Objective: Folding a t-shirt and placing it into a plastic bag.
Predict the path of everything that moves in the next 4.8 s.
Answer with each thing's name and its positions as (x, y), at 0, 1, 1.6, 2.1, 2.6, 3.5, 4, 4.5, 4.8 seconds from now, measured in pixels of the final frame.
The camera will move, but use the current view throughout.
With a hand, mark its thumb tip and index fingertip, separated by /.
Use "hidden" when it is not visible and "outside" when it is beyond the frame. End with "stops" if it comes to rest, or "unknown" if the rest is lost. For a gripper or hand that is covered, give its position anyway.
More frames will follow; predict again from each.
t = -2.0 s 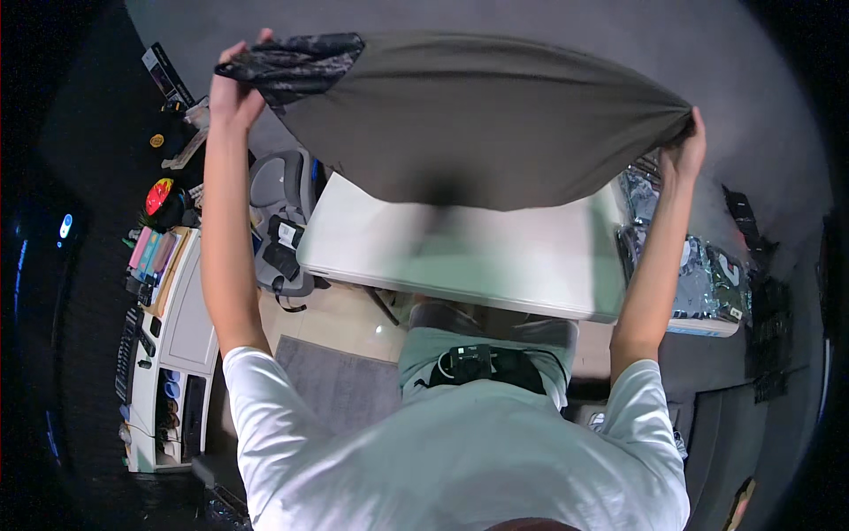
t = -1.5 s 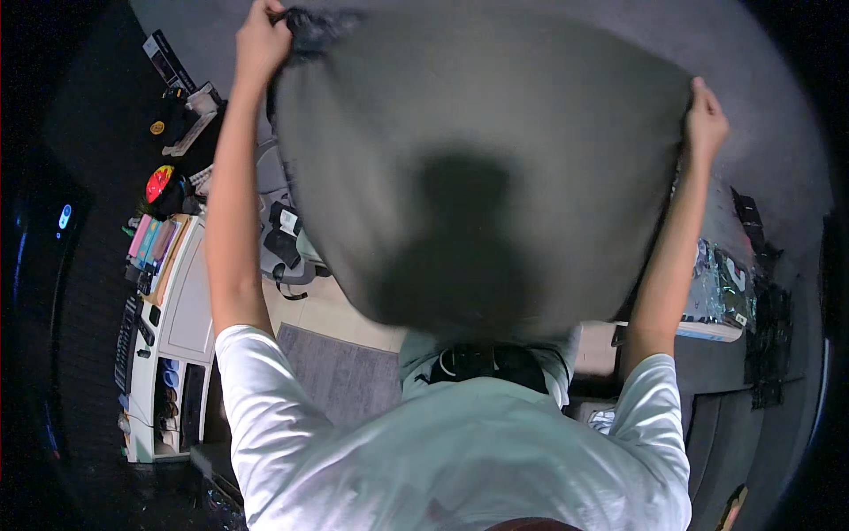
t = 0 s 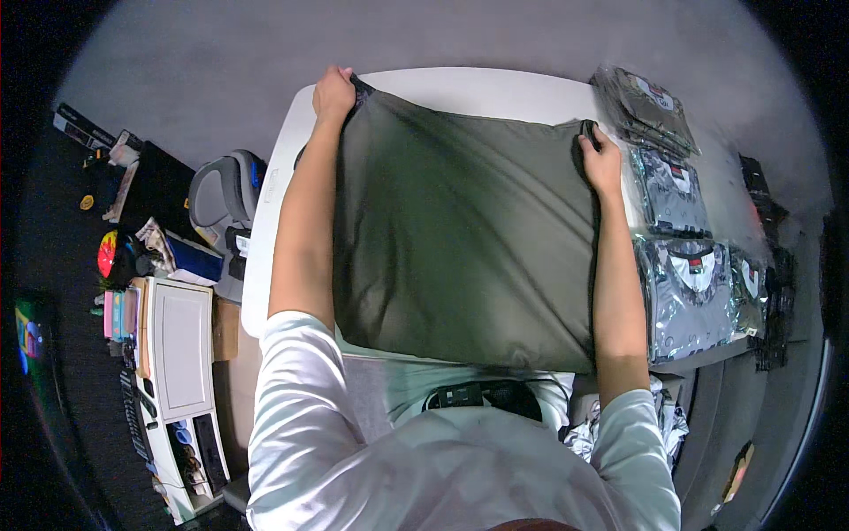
olive green t-shirt with camouflage sleeves: (467, 232) (449, 209) (459, 209) (454, 221) (450, 214) (441, 234) (448, 225) (444, 235) (438, 241)
left hand: (350, 67)/(340, 74) (357, 288)/(341, 280) (398, 283)/(394, 265) (318, 273)/(326, 245) (268, 309)/(261, 302) (245, 274)/(235, 263) (327, 324)/(321, 318) (324, 345)/(303, 343) (349, 428)/(334, 424)
right hand: (584, 136)/(593, 125) (580, 117)/(592, 104) (541, 279)/(561, 241) (534, 281)/(560, 239) unknown

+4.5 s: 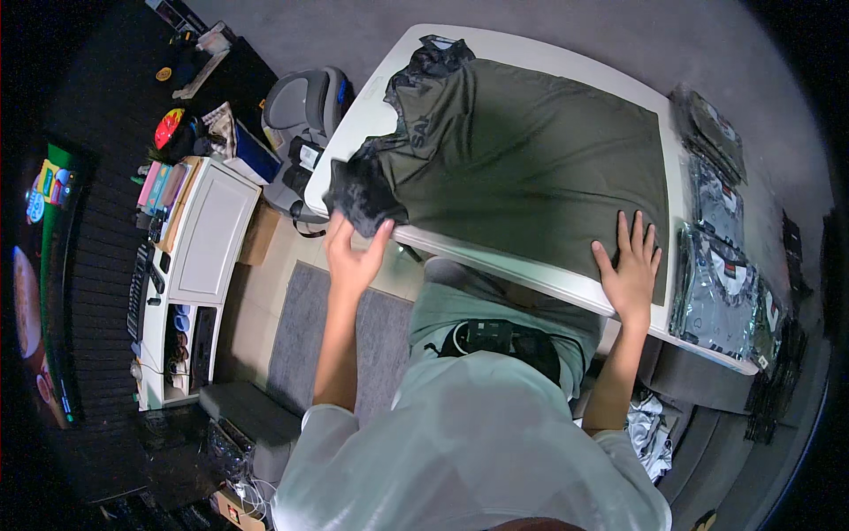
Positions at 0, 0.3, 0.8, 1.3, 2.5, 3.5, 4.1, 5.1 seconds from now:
olive green t-shirt with camouflage sleeves: (533, 159) (518, 174) (514, 183) (508, 186) (523, 164) (520, 164) (521, 173) (545, 181)
left hand: (393, 221)/(371, 215) (385, 313)/(367, 310) (404, 69)/(386, 70) (430, 50)/(432, 33) (455, 47)/(454, 40) (334, 207)/(331, 211) (327, 232)/(317, 218) (279, 177)/(273, 162)
right hand: (597, 245)/(625, 215) (606, 274)/(638, 246) (611, 125)/(627, 114) (630, 117)/(635, 112) (642, 118)/(649, 115) (605, 297)/(623, 268) (639, 326)/(642, 301) (687, 298)/(688, 285)

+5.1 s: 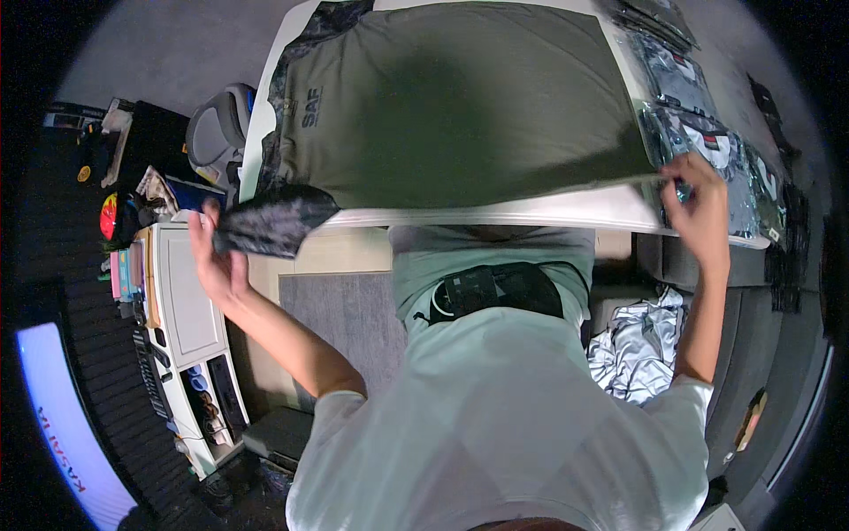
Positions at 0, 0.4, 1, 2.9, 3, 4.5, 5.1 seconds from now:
olive green t-shirt with camouflage sleeves: (458, 106) (469, 73) (444, 97) (451, 79) (449, 78) (468, 82) (440, 84)
left hand: (205, 219)/(198, 206) (258, 73)/(248, 66) (257, 106)/(259, 106) (291, 76)/(284, 67) (289, 71)/(280, 62) (296, 86)/(280, 99) (306, 72)/(296, 63)
right hand: (673, 185)/(669, 169) (643, 98)/(640, 70) (633, 137)/(627, 117) (612, 93)/(615, 85) (615, 94)/(616, 84) (363, 75)/(379, 71) (529, 81)/(541, 77)

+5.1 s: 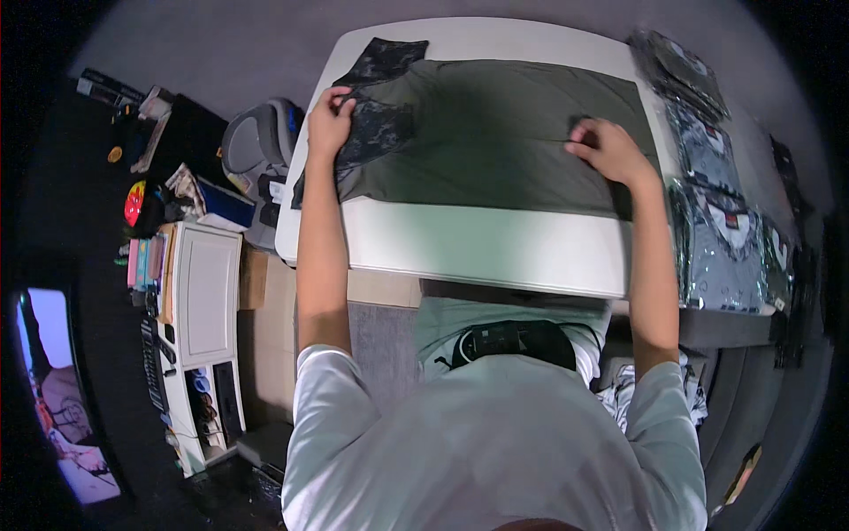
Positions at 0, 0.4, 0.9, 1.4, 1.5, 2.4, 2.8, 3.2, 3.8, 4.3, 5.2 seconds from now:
left hand: (354, 100)/(345, 89) (354, 91)/(348, 75) (355, 91)/(351, 81) (324, 147)/(305, 152) (319, 182)/(299, 189) (311, 195)/(296, 171) (322, 136)/(311, 127) (360, 106)/(346, 98) (337, 168)/(339, 160) (324, 183)/(339, 161) (366, 44)/(350, 42)
right hand: (572, 146)/(584, 142) (416, 96)/(427, 83) (403, 107)/(408, 96) (398, 100)/(399, 82) (394, 109)/(393, 91) (396, 108)/(391, 95) (397, 107)/(393, 93) (391, 108)/(387, 89) (419, 142)/(399, 135) (425, 153)/(412, 142) (596, 83)/(592, 71)

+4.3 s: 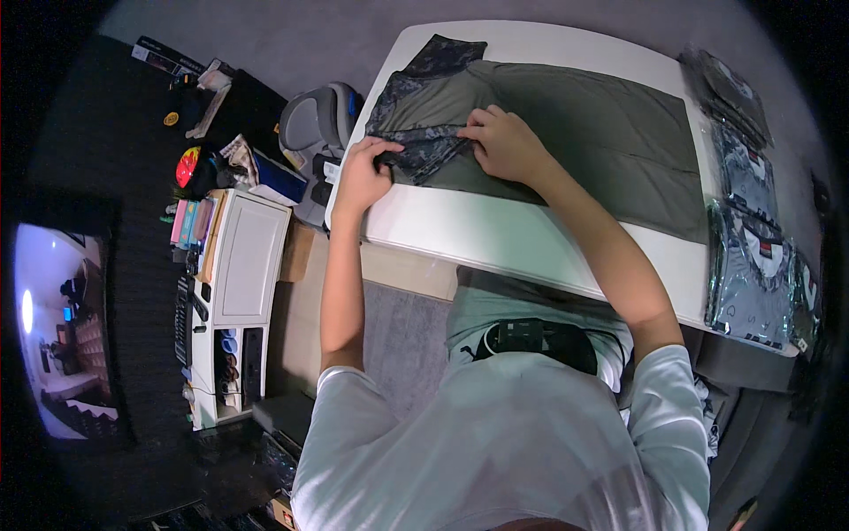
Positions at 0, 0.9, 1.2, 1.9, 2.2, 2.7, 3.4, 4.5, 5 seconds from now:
olive green t-shirt with camouflage sleeves: (544, 133) (539, 144) (555, 152) (551, 143) (553, 161) (530, 153) (536, 159) (547, 149) (542, 169)
left hand: (380, 165)/(397, 147) (429, 41)/(414, 38) (453, 38)/(434, 36) (356, 46)/(355, 42) (345, 87)/(344, 80) (381, 104)/(381, 102) (398, 114)/(382, 116) (473, 135)/(447, 112) (452, 106)/(449, 99)
right hand: (478, 149)/(467, 137) (647, 99)/(644, 87) (683, 113)/(680, 100) (713, 131)/(716, 121) (723, 187)/(726, 177) (604, 174)/(608, 150) (498, 134)/(503, 108) (714, 136)/(727, 145) (648, 32)/(636, 3)

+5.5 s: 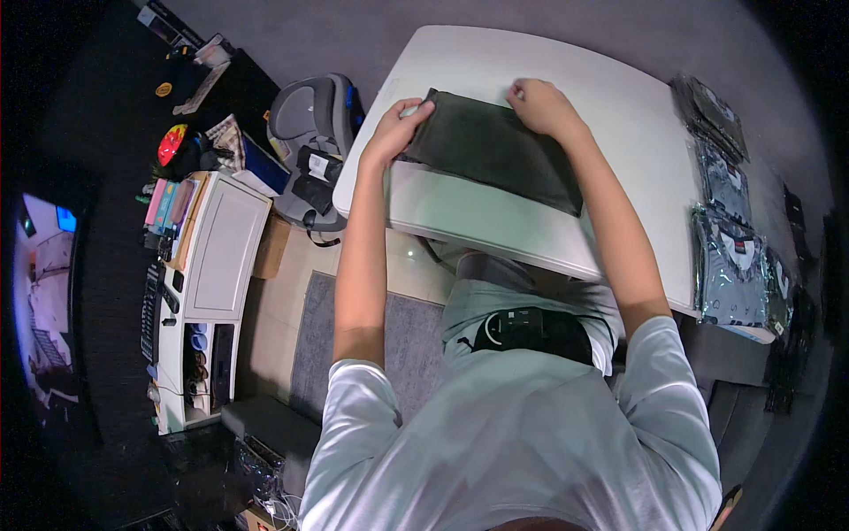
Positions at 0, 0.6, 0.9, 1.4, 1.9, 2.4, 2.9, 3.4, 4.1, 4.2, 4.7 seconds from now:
olive green t-shirt with camouflage sleeves: (491, 146) (490, 149) (487, 149) (492, 151) (499, 151) (505, 148) (566, 169) (548, 164) (545, 169) (542, 168) (553, 132)
left hand: (426, 105)/(425, 106) (417, 112)/(407, 91) (483, 111)/(465, 91) (448, 108)/(419, 93) (421, 105)/(409, 114) (424, 105)/(415, 114) (495, 123)/(489, 115) (513, 130)/(510, 116) (495, 144)/(470, 154) (505, 161)/(475, 165) (523, 107)/(507, 97)
right hand: (513, 96)/(515, 100) (499, 154)/(521, 119) (487, 169)/(511, 125) (528, 158)/(556, 128) (571, 166)/(598, 173) (568, 156)/(582, 180) (648, 176)/(642, 185) (556, 121)/(572, 137) (519, 125)/(503, 110) (520, 125)/(497, 112) (583, 97)/(578, 87)

